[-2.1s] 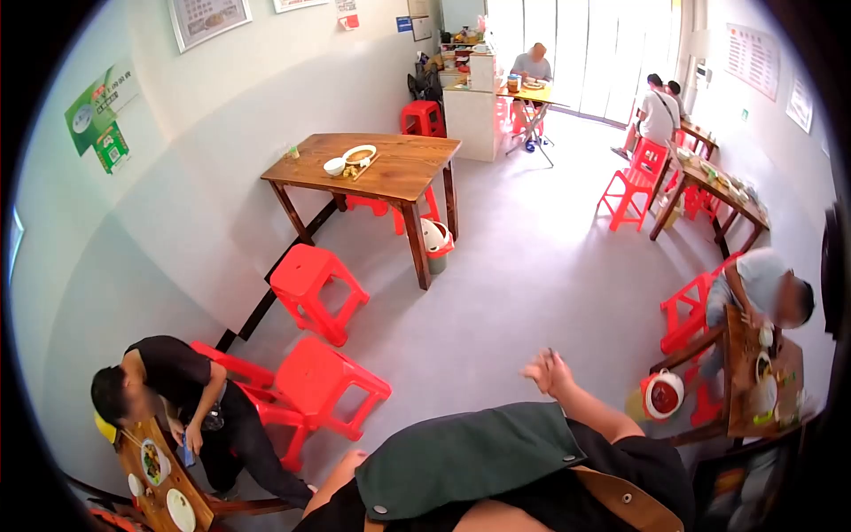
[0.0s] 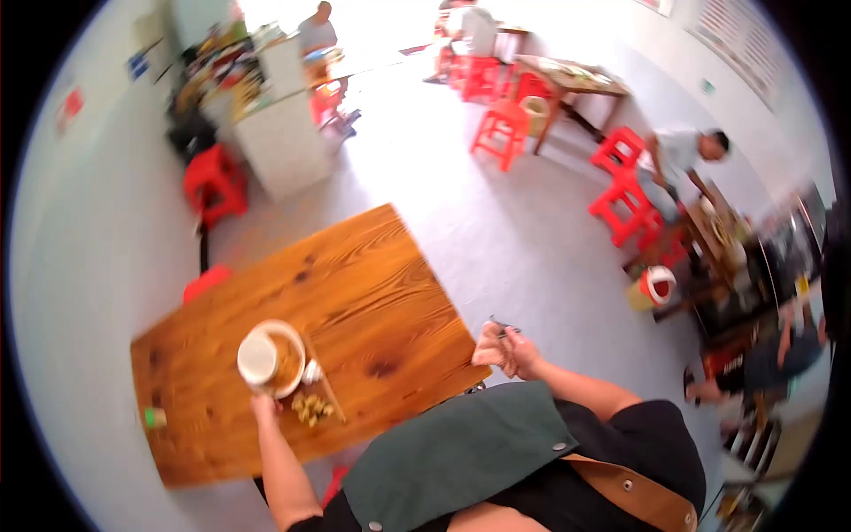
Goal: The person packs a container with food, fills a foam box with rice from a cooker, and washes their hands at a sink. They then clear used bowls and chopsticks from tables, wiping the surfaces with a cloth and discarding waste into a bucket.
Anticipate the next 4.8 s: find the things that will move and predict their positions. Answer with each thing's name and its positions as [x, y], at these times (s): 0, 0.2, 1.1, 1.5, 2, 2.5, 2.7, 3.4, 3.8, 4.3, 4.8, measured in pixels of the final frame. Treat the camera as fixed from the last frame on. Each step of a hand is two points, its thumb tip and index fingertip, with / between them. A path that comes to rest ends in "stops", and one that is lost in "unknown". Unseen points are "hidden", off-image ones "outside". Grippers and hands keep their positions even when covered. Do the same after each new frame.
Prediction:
pinkish-brown wiping cloth: [491, 346] [496, 346] [494, 343] [497, 341] [524, 299] [461, 338] hidden hidden hidden [356, 343] [288, 415]
white plate with orange sauce: [275, 358] [272, 337] [268, 324] stops
small white bowl: [258, 358] [257, 343] [253, 329] stops
pair of wooden chopsticks: [324, 376] [324, 376] [324, 376] [318, 378] [401, 435] [465, 467] hidden hidden hidden hidden [307, 477]
crumpled white tissue: [311, 372] [311, 372] [271, 369] [292, 374] [318, 380] [318, 380] [318, 380] [318, 380] [318, 380] [318, 380] [309, 420]
small trash bin with white bear lid: [426, 339] [426, 339] [426, 339] [426, 339] [426, 339] [426, 339] [441, 345] [502, 368] [466, 446] [392, 466] [355, 473]
left hand: [269, 386]/[270, 390] [267, 372]/[264, 370] [269, 364]/[265, 365] [320, 380]/[308, 380] [394, 339]/[390, 349] [470, 460]/[477, 468] [480, 447]/[488, 453] [484, 400]/[483, 407] [454, 472]/[438, 472] [367, 495]/[358, 489] [327, 488]/[321, 487]
right hand: [509, 327]/[491, 330] [511, 328]/[497, 332] [511, 321]/[493, 327] [511, 320]/[495, 325] [535, 280]/[526, 286] [454, 326]/[453, 326] [431, 337]/[432, 334] [513, 339]/[516, 338] [482, 416]/[482, 410] [364, 350]/[356, 337] [300, 414]/[286, 415]

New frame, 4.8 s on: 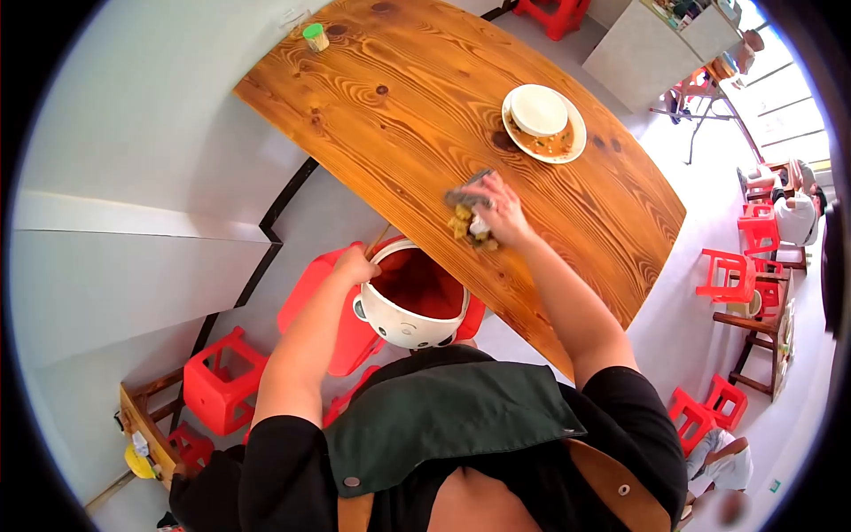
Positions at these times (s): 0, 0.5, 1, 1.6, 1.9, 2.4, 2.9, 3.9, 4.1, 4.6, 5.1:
pinkish-brown wiping cloth: [468, 194] [520, 214] [478, 181] [512, 257] hidden hidden hidden [602, 433] [594, 461] [667, 449] [693, 446]
white plate with orange sauce: [547, 128] [547, 128] [547, 128] [547, 128] [547, 128] [547, 128] [547, 128] [585, 162] [670, 207] [752, 321] [767, 344]
small white bowl: [539, 110] [539, 110] [539, 110] [539, 110] [539, 110] [539, 110] [539, 110] [588, 139] [681, 189] [766, 313] [777, 339]
pair of wooden chopsticks: [376, 241] [384, 250] [372, 264] hidden hidden hidden [486, 364] [547, 179] [650, 224] [751, 330] [772, 335]
crumpled white tissue: [480, 225] [412, 303] [422, 287] [436, 302] [482, 349] [541, 410] hidden hidden hidden hidden hidden
small trash bin with white bear lid: [415, 295] [422, 303] [422, 303] [430, 319] [459, 345] [545, 416] [575, 341] [564, 308] stops
left hand: [376, 271]/[371, 261] [379, 287]/[377, 273] [378, 296]/[375, 283] [390, 314]/[384, 302] [421, 345]/[427, 327] [528, 401]/[518, 392] [487, 341]/[486, 341] [553, 171]/[547, 163] [655, 215]/[650, 203] [755, 323]/[756, 314] [773, 338]/[773, 332]
right hand: [477, 210]/[466, 192] [535, 212]/[529, 197] [485, 184]/[482, 167] [530, 267]/[524, 258] [488, 397]/[493, 392] [567, 416]/[566, 416] [580, 365]/[579, 365] [620, 433]/[610, 433] [612, 460]/[607, 457] [683, 450]/[680, 448] [704, 437]/[704, 437]

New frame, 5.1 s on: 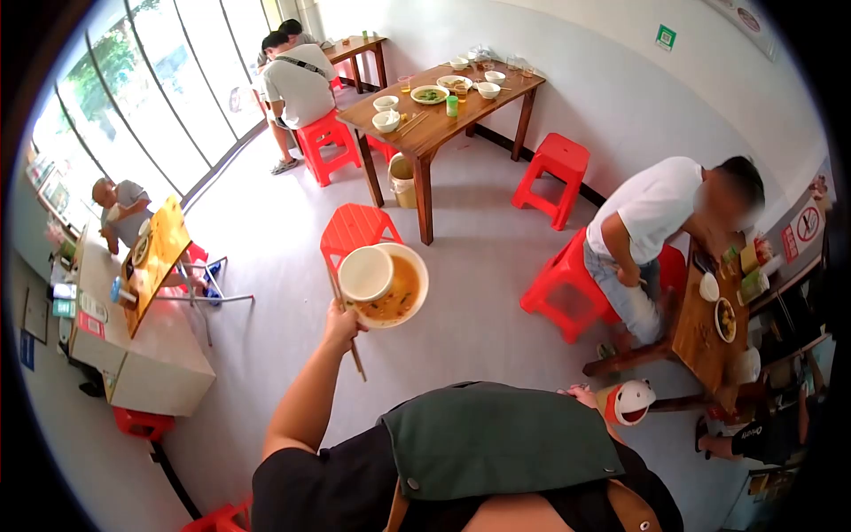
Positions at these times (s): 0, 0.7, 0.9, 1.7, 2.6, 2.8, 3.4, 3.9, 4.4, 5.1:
pinkish-brown wiping cloth: [580, 395] [514, 134] [504, 121] [464, 113] stops
white plate with orange sauce: [387, 286] [436, 145] [439, 137] [436, 128] stops
small white bowl: [366, 274] [424, 134] [428, 127] stops
pair of wooden chopsticks: [347, 326] [411, 155] [415, 143] [418, 133] [399, 115] [399, 95] [407, 123] [382, 121] [375, 106] [400, 121]
white plate with tofu leftovers: [455, 84] [455, 84] [455, 84] [453, 84] [429, 71] [430, 69] [448, 84] stops
crumpled white napkin: hidden [389, 122] [389, 122] [389, 122] [389, 122] [389, 122] [389, 122] [386, 117] [382, 113] [414, 113]
left hand: [355, 314]/[352, 298] [416, 150]/[415, 147] [420, 141]/[418, 138] [425, 131]/[420, 133] [405, 113]/[402, 116] [405, 94]/[403, 97] [409, 121]/[409, 122] [389, 123]/[384, 126] [385, 107]/[381, 109] [388, 107]/[384, 111]
right hand: [565, 392]/[568, 384] [513, 118]/[515, 120] [503, 104]/[509, 108] [465, 96]/[462, 97] [444, 68]/[443, 67] [444, 65]/[442, 63] [461, 92]/[458, 94] [463, 78]/[462, 81] stops

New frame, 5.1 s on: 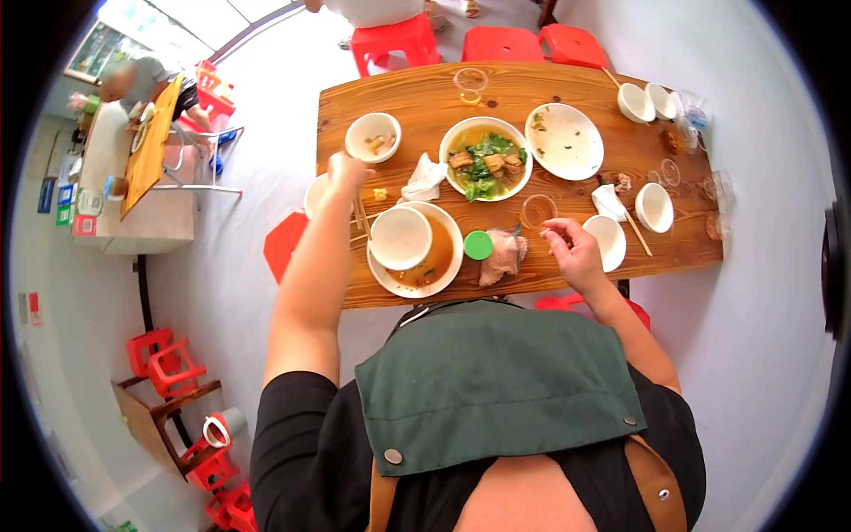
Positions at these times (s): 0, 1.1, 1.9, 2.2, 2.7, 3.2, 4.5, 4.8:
pair of wooden chopsticks: [360, 207] [454, 139] [342, 229] [360, 257] [315, 236] [321, 248] [343, 272] [484, 215]
small white bowl with food bits: [374, 137] [470, 128] [387, 224] [399, 236] hidden hidden hidden hidden
small white bowl: [318, 197] [318, 197] [318, 197] [318, 197] [331, 199] [369, 218] [393, 231] [393, 231]
small white bowl: [604, 243] [604, 243] [622, 232] [463, 217] [399, 236] [411, 237] hidden hidden
left hand: [358, 164]/[356, 160] [479, 150]/[477, 118] [361, 224]/[361, 207] [377, 242]/[369, 241] [324, 219]/[318, 215] [345, 236]/[345, 221] [354, 246]/[342, 239] [498, 187]/[498, 197]
right hand: [550, 235]/[548, 226] [626, 262]/[638, 254] [637, 246]/[634, 242] [499, 209]/[490, 197] [421, 227]/[421, 203] [657, 219]/[656, 224] [528, 176]/[529, 156] [696, 160]/[703, 157]

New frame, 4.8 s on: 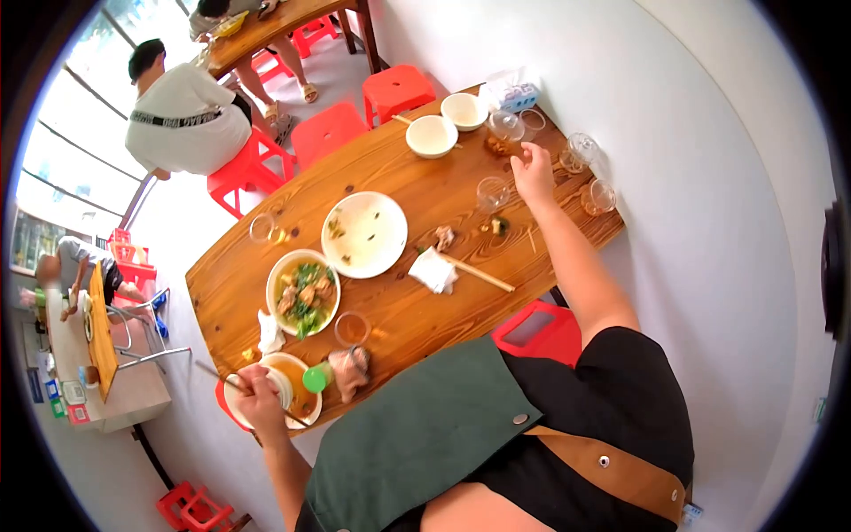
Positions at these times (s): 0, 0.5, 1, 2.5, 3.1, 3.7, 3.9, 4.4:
pair of wooden chopsticks: [253, 395] [332, 273] [335, 275] [284, 210] [234, 436] [279, 419] [277, 412] [278, 425]
small white bowl: [431, 136] [431, 136] [431, 136] [327, 180] [233, 405] hidden hidden hidden
small white bowl: [464, 110] [464, 110] [464, 110] [456, 107] [217, 367] [234, 402] stops
clear plastic cup of tea: [503, 134] [505, 132] [501, 131] hidden [533, 190] stops
left hand: [255, 368]/[262, 372] [359, 272]/[356, 278] [362, 271]/[358, 278] [302, 203]/[302, 203] [231, 420]/[235, 417] [276, 404]/[282, 404] [276, 405]/[279, 403] [270, 412]/[276, 412]
right hand: [514, 159]/[524, 147] [515, 113]/[516, 108] [503, 124]/[508, 118] [477, 107]/[480, 109] [230, 345]/[230, 342] [239, 401]/[244, 372] [250, 399]/[250, 386] [251, 402]/[246, 394]

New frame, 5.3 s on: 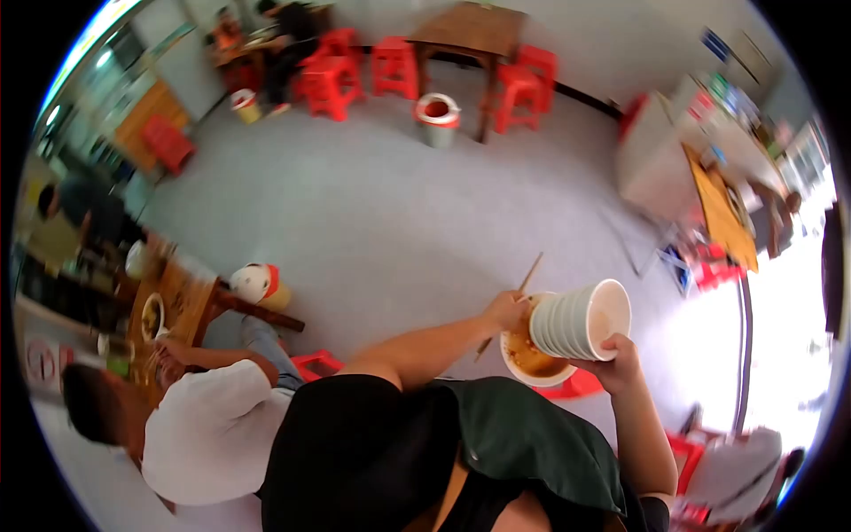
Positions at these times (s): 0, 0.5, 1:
white plate with orange sauce: [537, 344] [425, 184] [274, 161]
pair of wooden chopsticks: [509, 306] [381, 186] [246, 178]
small white bowl: [606, 319] [420, 111] [244, 108]
left hand: [526, 299]/[524, 302] [388, 169]/[394, 174] [246, 162]/[250, 168]
right hand: [607, 343]/[587, 323] [435, 117]/[423, 126] [251, 105]/[248, 119]

